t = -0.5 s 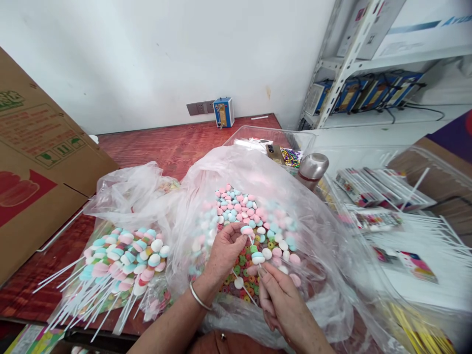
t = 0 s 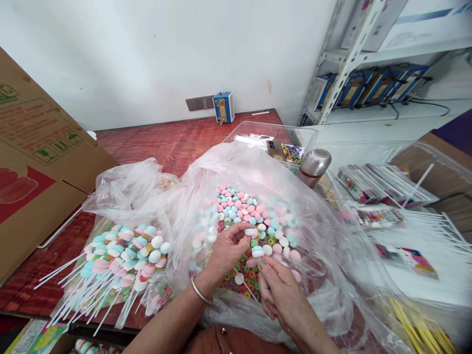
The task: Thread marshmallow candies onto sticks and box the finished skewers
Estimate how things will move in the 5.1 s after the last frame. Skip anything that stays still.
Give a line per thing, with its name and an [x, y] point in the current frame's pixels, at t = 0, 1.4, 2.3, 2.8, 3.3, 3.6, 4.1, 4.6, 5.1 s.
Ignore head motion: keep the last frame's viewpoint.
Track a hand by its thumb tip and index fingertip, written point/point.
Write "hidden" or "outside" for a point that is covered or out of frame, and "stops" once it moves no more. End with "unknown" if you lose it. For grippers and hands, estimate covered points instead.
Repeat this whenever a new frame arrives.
white candy skewer stick: [259, 257] [280, 257] [277, 264] [277, 264] [272, 263] [268, 263] [270, 267] [266, 260] [265, 262]
pastel striped marshmallow: [251, 232] [268, 239] [264, 250] [264, 249] [262, 246] [263, 246] [268, 258] [258, 247] [257, 249]
left hand: [253, 236]/[255, 229] [240, 231]/[246, 231] [253, 240]/[259, 238] [255, 238]/[253, 238] [258, 241]/[259, 240] [262, 233]/[261, 232] [267, 245]/[280, 257] [234, 232]/[237, 232] [247, 234]/[245, 235]
right hand: [257, 259]/[249, 265] [284, 266]/[276, 273] [286, 279]/[285, 287] [285, 276]/[284, 285] [281, 281]/[266, 273] [270, 278]/[260, 273] [270, 276]/[264, 280] [268, 268]/[269, 282] [270, 270]/[271, 286]

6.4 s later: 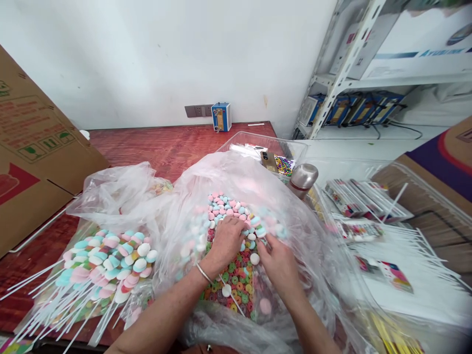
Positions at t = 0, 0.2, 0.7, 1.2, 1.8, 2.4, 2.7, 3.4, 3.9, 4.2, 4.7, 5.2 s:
white candy skewer stick: [261, 233] [250, 218] [257, 229] [259, 231] [257, 231] [256, 261] [257, 263] [255, 254] [243, 254] [235, 251] [133, 239] [104, 249]
white candy skewer stick: [231, 296] [231, 296] [231, 296] [231, 296] [231, 296] [231, 296] [231, 296] [231, 296] [231, 296] [231, 296] [215, 296] [221, 276]
pastel striped marshmallow: [256, 223] [254, 222] [250, 218] [254, 219] [250, 217] [248, 246] [249, 248] [249, 239] [240, 242] [225, 239] hidden hidden
pastel striped marshmallow: hidden hidden [246, 236] [249, 235] [247, 234] [241, 227] [245, 229] [247, 231] [239, 230] [228, 227] [138, 228] [110, 235]
gummy candy ring: [251, 217] [250, 216] [246, 212] [251, 212] [248, 212] [247, 239] [248, 239] hidden hidden hidden hidden hidden
left hand: [243, 236]/[248, 232] [241, 233]/[246, 233] [246, 237]/[248, 229] [251, 239]/[248, 228] [252, 236]/[254, 230] [246, 228]/[246, 222] [247, 232]/[247, 220] [248, 238]/[249, 227] [234, 218]/[241, 229] [222, 215]/[229, 224] [149, 233]/[152, 222] [83, 245]/[91, 240]
right hand: [259, 241]/[258, 249] [252, 225]/[250, 227] [253, 235]/[254, 241] [252, 238]/[249, 234] [253, 239]/[252, 238] [253, 265]/[247, 277] [255, 265]/[249, 277] [252, 254]/[244, 264] [245, 261]/[240, 270] [241, 271]/[239, 260] [214, 278]/[209, 275] [229, 289]/[230, 296]

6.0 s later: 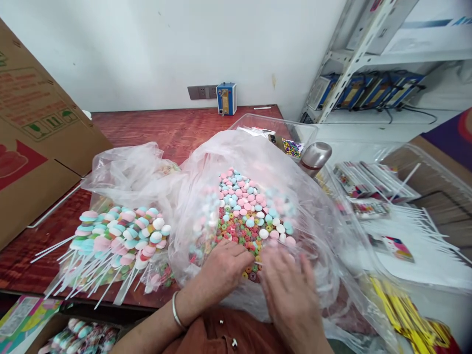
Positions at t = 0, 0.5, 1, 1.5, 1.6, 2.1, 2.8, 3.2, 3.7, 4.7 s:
white candy skewer stick: [264, 249] [286, 250] [251, 215] [270, 227] [268, 225] [253, 233] [255, 235] [254, 236] [247, 230] [256, 227]
pastel striped marshmallow: hidden hidden hidden [254, 222] [252, 221] [244, 214] [255, 231] [254, 235] [247, 230] [256, 226]
gummy candy ring: hidden hidden hidden hidden hidden hidden hidden hidden [235, 218] [251, 219]
left hand: [245, 258]/[247, 264] [241, 213]/[248, 215] [244, 210]/[246, 211] [259, 224]/[261, 220] [259, 226]/[258, 219] [250, 217]/[248, 209] [250, 238]/[262, 228] [228, 216]/[230, 216] [232, 220]/[234, 221] [237, 216]/[244, 209]
right hand: [272, 274]/[263, 253] [293, 260]/[283, 257] [258, 225]/[253, 223] [258, 222]/[258, 225] [258, 223]/[259, 224] [259, 245]/[258, 261] [255, 240]/[254, 254] [263, 247]/[262, 259] [255, 241]/[253, 247] [262, 237]/[258, 248]

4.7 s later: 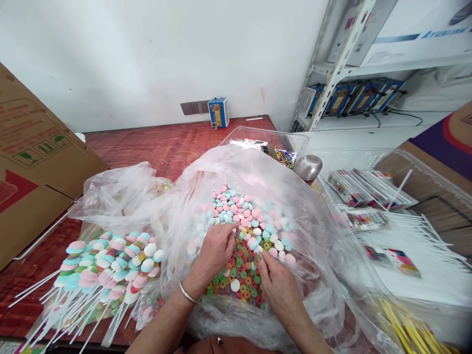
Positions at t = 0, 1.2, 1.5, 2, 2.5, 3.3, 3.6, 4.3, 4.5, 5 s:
white candy skewer stick: [254, 245] [255, 251] [254, 250] [265, 249] [266, 250] [269, 248] [273, 239] [266, 264] stops
pastel striped marshmallow: [253, 244] [254, 247] [252, 246] [264, 248] [266, 250] [269, 247] [272, 233] [266, 264] [265, 264] [263, 262]
pastel striped marshmallow: hidden hidden hidden hidden hidden [247, 224] [259, 240] [246, 228] [248, 230] [253, 235]
gummy candy ring: [247, 237] [250, 241] [249, 240] [260, 242] hidden hidden [269, 226] [262, 258] [262, 257] hidden
left hand: [233, 234]/[240, 226] [248, 237]/[248, 238] [248, 232]/[251, 233] [251, 232]/[257, 236] [239, 229]/[241, 228] [243, 226]/[244, 225] [265, 247]/[260, 235] [252, 233]/[246, 226] [253, 236]/[249, 228] [255, 242]/[255, 234]
right hand: [259, 257]/[257, 268] [263, 263]/[259, 276] [264, 264]/[253, 256] [265, 254]/[258, 264] [266, 258]/[261, 268] [268, 256]/[263, 264] [264, 244]/[259, 244] [269, 278]/[268, 298] [268, 275]/[261, 288] [267, 270]/[255, 278]

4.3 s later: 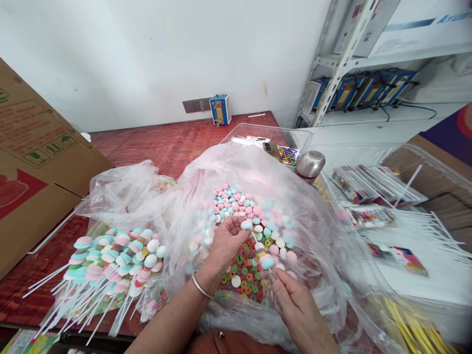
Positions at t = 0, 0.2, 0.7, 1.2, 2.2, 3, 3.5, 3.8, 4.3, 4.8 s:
white candy skewer stick: [266, 262] [266, 261] [264, 261] [268, 250] [262, 261] [267, 259] [270, 260] [263, 258] [265, 258] [273, 251]
pastel striped marshmallow: [267, 262] [266, 261] [264, 259] [267, 247] [261, 260] [266, 259] [269, 259] [263, 257] [265, 259] [273, 250]
pastel striped marshmallow: [246, 225] [249, 227] [254, 232] [261, 233] [251, 248] [256, 246] [260, 246] [256, 242] [261, 249] [267, 237]
gummy candy ring: hidden hidden hidden hidden [243, 238] [252, 239] [253, 237] [254, 236] [259, 234] [263, 232]
left hand: [253, 231]/[247, 223] [253, 234]/[250, 225] [255, 239]/[255, 231] [248, 240]/[252, 222] [244, 234]/[239, 238] [246, 234]/[249, 234] [255, 241]/[258, 240] [252, 226]/[256, 230] [259, 236]/[270, 249] [240, 213]/[245, 209]
right hand: [269, 275]/[268, 294] [269, 272]/[261, 285] [267, 267]/[256, 275] [267, 257]/[264, 270] [267, 271]/[270, 289] [271, 270]/[272, 284] [275, 273]/[271, 285] [268, 273]/[259, 263] [265, 267]/[260, 274] [274, 256]/[264, 259]

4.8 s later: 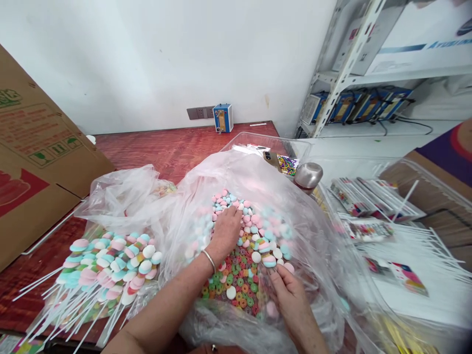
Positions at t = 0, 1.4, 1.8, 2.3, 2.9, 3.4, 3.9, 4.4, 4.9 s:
white candy skewer stick: [270, 262] [270, 256] [276, 250] [271, 276] [272, 281] [268, 273] [255, 270] [241, 271] [152, 274]
pastel striped marshmallow: [269, 261] [270, 255] [276, 249] [271, 275] [271, 281] [268, 272] [255, 270] [239, 272] [147, 280]
pastel striped marshmallow: [264, 247] [264, 243] [272, 236] [262, 260] [262, 265] [260, 258] [250, 254] [239, 257] [154, 265]
pink and white marshmallow: hidden [259, 260] [263, 262] [246, 240] [249, 242] [251, 241] [245, 238] [236, 244] [155, 251]
gummy candy ring: [260, 241] [259, 236] [268, 229] [257, 255] [256, 256] hidden hidden hidden hidden
left hand: [238, 221]/[243, 217] [261, 268]/[260, 253] [265, 272]/[264, 256] [251, 243]/[246, 238] [250, 247]/[250, 239] [253, 247]/[252, 240] [243, 230]/[248, 237] [241, 239]/[251, 249] [118, 232]/[116, 225]
right hand: [270, 267]/[260, 269] [265, 264]/[261, 269] [265, 257]/[261, 257] [273, 290]/[272, 307] [270, 289]/[272, 312] [267, 280]/[260, 296] [258, 286]/[249, 289] [254, 281]/[248, 277] [250, 290]/[245, 290]

